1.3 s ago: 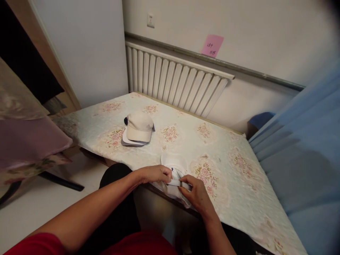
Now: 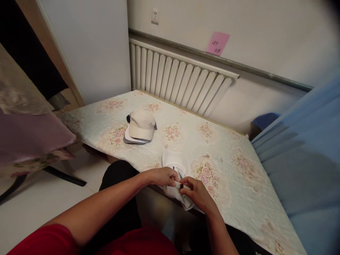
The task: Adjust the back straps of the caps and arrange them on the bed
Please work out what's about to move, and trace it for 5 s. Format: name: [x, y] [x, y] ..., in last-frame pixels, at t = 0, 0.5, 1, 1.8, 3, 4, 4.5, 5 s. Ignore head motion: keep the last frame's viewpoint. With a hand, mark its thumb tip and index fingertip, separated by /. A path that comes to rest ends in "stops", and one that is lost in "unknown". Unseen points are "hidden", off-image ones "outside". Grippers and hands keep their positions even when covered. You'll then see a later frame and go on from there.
white baseball cap: [176, 178] [177, 179] [178, 179] [177, 186] [180, 185] [185, 182] [182, 184] [181, 185]
left hand: [175, 187]/[177, 186] [174, 188]/[177, 188] [175, 188]/[177, 189] [170, 173]/[173, 173] [177, 191]/[179, 194] [189, 195]/[188, 195] [189, 196]/[194, 194] [187, 193]/[190, 188]
right hand: [181, 190]/[179, 186] [179, 188]/[180, 191] [179, 187]/[180, 191] [184, 193]/[185, 196] [184, 196]/[183, 194] [195, 194]/[195, 198] [193, 195]/[195, 200] [191, 197]/[191, 194]

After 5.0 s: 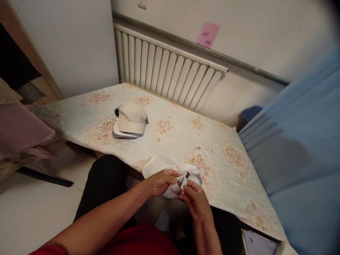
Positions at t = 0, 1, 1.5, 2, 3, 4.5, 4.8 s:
left hand: [179, 182]/[182, 177] [180, 183]/[179, 177] [178, 184]/[177, 177] [177, 182]/[176, 178] [179, 182]/[180, 180] [178, 188]/[179, 187] [179, 190]/[179, 192]
right hand: [183, 185]/[184, 183] [184, 181]/[185, 182] [180, 184]/[182, 185] [180, 185]/[180, 187] [179, 184]/[180, 187] [188, 187]/[188, 190] [205, 187]/[207, 185]

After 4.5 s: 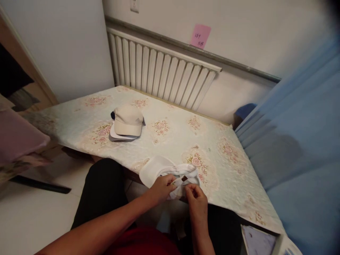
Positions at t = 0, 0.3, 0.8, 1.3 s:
white baseball cap: [170, 175] [171, 177] [170, 179] [195, 152]
left hand: [175, 188]/[177, 187] [177, 190]/[177, 191] [179, 200]/[178, 204] [182, 151]/[180, 155]
right hand: [186, 187]/[186, 190] [203, 185]/[205, 184] [196, 175]/[194, 172] [210, 147]/[211, 143]

